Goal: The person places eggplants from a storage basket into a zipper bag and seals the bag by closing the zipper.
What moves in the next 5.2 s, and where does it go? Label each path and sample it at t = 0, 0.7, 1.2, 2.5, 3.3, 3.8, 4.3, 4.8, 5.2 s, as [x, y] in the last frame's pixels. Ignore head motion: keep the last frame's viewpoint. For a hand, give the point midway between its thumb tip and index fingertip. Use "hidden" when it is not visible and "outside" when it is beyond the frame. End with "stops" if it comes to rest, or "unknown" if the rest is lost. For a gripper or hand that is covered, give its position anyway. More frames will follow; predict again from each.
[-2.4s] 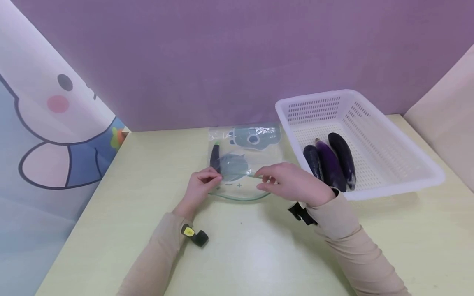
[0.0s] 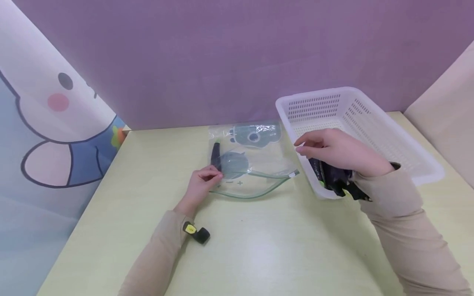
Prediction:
right hand: [295, 149] [328, 124] [340, 122] [346, 140] [341, 152] stops

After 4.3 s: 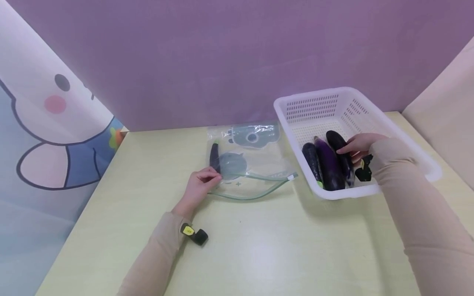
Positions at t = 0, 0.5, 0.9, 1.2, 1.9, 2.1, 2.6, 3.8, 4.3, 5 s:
long dark eggplant with pale stem: [342, 156] [344, 155] [342, 156] [344, 154] [349, 149] [348, 145] [347, 136] [344, 130] stops

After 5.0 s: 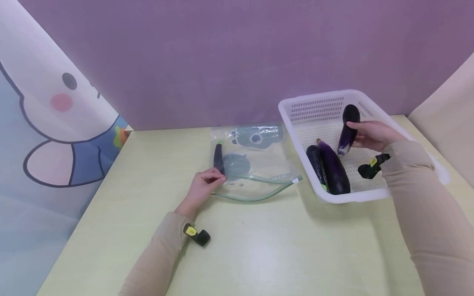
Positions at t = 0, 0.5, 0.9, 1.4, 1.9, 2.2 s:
long dark eggplant with pale stem: [349, 129] [348, 129] [351, 127] [354, 119] [345, 114] [339, 111]
right hand: [345, 125] [345, 123] [349, 120] [353, 115] unknown

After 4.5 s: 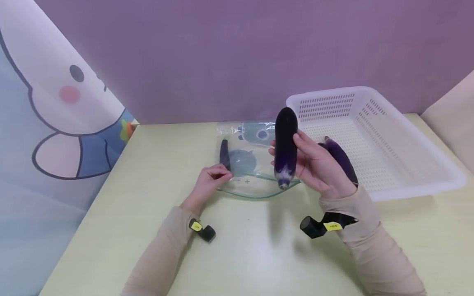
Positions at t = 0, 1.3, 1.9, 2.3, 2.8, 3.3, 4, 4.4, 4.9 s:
long dark eggplant with pale stem: [286, 147] [245, 195] [248, 201] [252, 207] [251, 204] [250, 204] [252, 189] [251, 184] [250, 176]
right hand: [286, 132] [238, 178] [242, 184] [243, 191] [244, 190] [243, 190] [249, 179] [249, 176] [250, 171]

